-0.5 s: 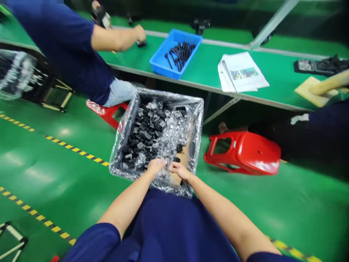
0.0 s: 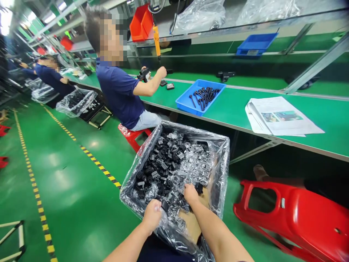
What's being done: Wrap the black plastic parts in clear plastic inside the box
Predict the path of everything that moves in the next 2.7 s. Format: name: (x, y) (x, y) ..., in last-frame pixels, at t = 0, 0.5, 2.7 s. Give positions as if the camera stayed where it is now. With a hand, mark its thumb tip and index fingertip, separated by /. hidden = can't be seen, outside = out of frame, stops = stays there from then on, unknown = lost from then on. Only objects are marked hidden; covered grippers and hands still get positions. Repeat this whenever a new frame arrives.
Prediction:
small clear plastic bag: (159, 207) (180, 195) (178, 189)
left hand: (162, 211)/(159, 211) (178, 199)/(174, 186) (174, 190)/(175, 189)
right hand: (185, 190)/(183, 186) (184, 189)/(186, 194) (181, 181)/(183, 191)

